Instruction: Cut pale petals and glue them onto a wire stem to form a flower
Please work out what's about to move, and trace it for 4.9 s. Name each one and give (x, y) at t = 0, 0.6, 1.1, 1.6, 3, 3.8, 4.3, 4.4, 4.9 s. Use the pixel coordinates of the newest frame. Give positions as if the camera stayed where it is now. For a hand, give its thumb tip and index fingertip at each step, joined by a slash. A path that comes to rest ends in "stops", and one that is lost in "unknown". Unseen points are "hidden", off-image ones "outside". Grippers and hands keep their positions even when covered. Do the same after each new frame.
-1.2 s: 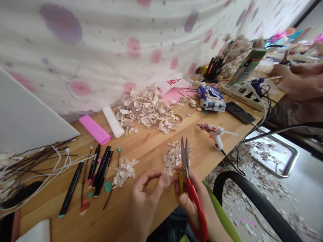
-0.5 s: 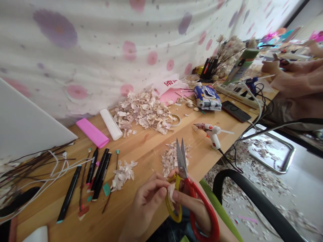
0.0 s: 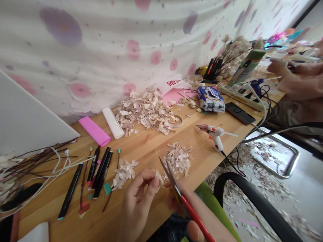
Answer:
red and yellow scissors: (178, 194) (176, 199) (176, 200) (176, 201) (177, 198) (176, 178) (185, 177) (194, 171) (196, 173)
pale petal: (160, 178) (162, 179) (161, 181) (159, 181) (159, 177) (148, 165) (156, 166) (164, 169) (172, 176)
left hand: (158, 178)/(159, 183) (161, 176)/(162, 185) (159, 175)/(160, 186) (156, 175)/(157, 184) (157, 172)/(156, 176) (146, 162)/(145, 165) (155, 165)/(153, 164) (163, 169)/(161, 167) (173, 178)/(167, 172)
right hand: (189, 230)/(165, 188) outside/(159, 191) outside/(160, 198) outside/(165, 212) outside/(165, 201) (181, 201)/(164, 170) (168, 181)/(170, 173) (172, 175)/(177, 164) (176, 177)/(179, 165)

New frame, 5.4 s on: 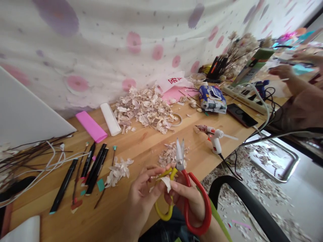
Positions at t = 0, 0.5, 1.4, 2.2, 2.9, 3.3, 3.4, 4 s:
red and yellow scissors: (185, 177) (179, 179) (176, 198) (178, 196) (181, 197) (181, 198) (181, 198) (180, 203)
pale petal: (166, 183) (159, 178) (159, 175) (158, 175) (160, 182) (160, 183) (160, 182) (162, 188)
left hand: (163, 180)/(162, 172) (156, 173)/(157, 177) (154, 174)/(157, 176) (154, 170)/(158, 178) (159, 176)/(164, 185) (158, 177)/(163, 185) (157, 176)/(162, 186) (158, 182)/(163, 187)

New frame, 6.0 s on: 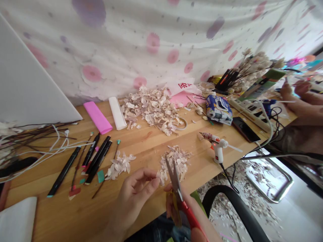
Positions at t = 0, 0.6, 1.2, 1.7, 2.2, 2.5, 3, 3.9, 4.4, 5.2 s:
red and yellow scissors: (181, 200) (174, 199) (174, 199) (171, 201) (170, 198) (170, 198) (172, 195) (174, 197) (176, 197) (192, 181)
pale petal: (160, 178) (161, 174) (160, 176) (157, 167) (158, 169) (158, 169) (157, 167) (159, 172) (158, 173) (169, 184)
left hand: (159, 177)/(158, 180) (160, 175)/(160, 179) (159, 172)/(159, 177) (158, 165)/(156, 170) (158, 166)/(156, 170) (158, 167)/(155, 169) (156, 166)/(156, 170) (159, 171)/(159, 174) (158, 171)/(158, 176) (166, 180)/(168, 192)
right hand: (198, 239)/(161, 194) outside/(159, 192) outside/(163, 208) (175, 228)/(154, 189) outside/(159, 181) outside/(157, 181) (163, 240)/(157, 189) outside/(160, 198) (174, 239)/(170, 208) (171, 185)/(175, 174)

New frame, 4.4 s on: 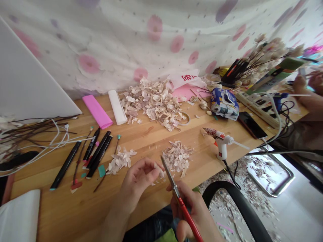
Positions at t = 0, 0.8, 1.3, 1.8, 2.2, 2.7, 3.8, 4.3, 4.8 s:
red and yellow scissors: (178, 194) (195, 179) (186, 171) (181, 182) (168, 192) (169, 192) (172, 191) (184, 185) (176, 192)
pale petal: (159, 170) (170, 182) (171, 189) (149, 164) (154, 167) (156, 169) (153, 169) (155, 168) (158, 175)
left hand: (159, 168)/(159, 173) (167, 178)/(169, 190) (173, 185)/(175, 186) (150, 166)/(148, 168) (154, 169)/(153, 170) (155, 167)/(154, 170) (151, 166)/(153, 169) (154, 165)/(155, 167) (157, 170)/(160, 174)
right hand: (175, 239)/(171, 205) (172, 183)/(176, 171) (175, 183)/(168, 175) (191, 219)/(165, 175) outside/(158, 178) outside/(157, 179) (151, 221)/(165, 183) (185, 234)/(173, 173) (153, 229)/(171, 176)

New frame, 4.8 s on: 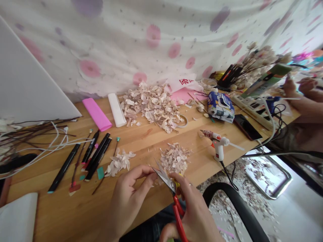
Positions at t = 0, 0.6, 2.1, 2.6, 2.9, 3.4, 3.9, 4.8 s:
red and yellow scissors: (174, 192) (177, 194) (172, 194) (173, 196) (172, 195) (179, 180) (183, 178) (167, 199)
pale petal: (156, 175) (159, 177) (152, 178) (152, 182) (152, 182) (162, 182) (162, 182) (155, 172)
left hand: (155, 171)/(158, 175) (157, 172)/(158, 180) (150, 175)/(152, 174) (150, 176)/(153, 181) (150, 177)/(151, 182) (157, 177)/(161, 181) (158, 175)/(166, 174) (155, 171)/(154, 176)
right hand: (152, 230)/(169, 177) (154, 231)/(171, 180) (153, 234)/(166, 179) (154, 232)/(167, 182) (153, 227)/(165, 183) (160, 187)/(168, 167) (164, 182)/(167, 172) outside/(157, 183)

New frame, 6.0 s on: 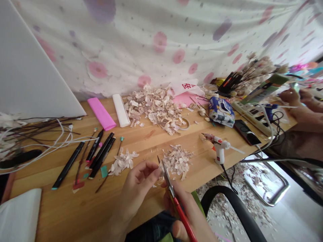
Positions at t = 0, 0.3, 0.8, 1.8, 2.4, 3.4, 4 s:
red and yellow scissors: (173, 194) (173, 194) (173, 194) (175, 195) (175, 191) (180, 193) (178, 194)
left hand: (161, 168)/(160, 171) (161, 168)/(160, 172) (161, 168)/(160, 172) (165, 165)/(161, 166) (164, 164)/(160, 165) (162, 165)/(160, 166) (162, 168)/(161, 171)
right hand: (178, 239)/(159, 181) (177, 241)/(159, 188) outside/(161, 194) outside/(161, 180) (187, 238)/(163, 197) outside/(165, 188) outside/(164, 188)

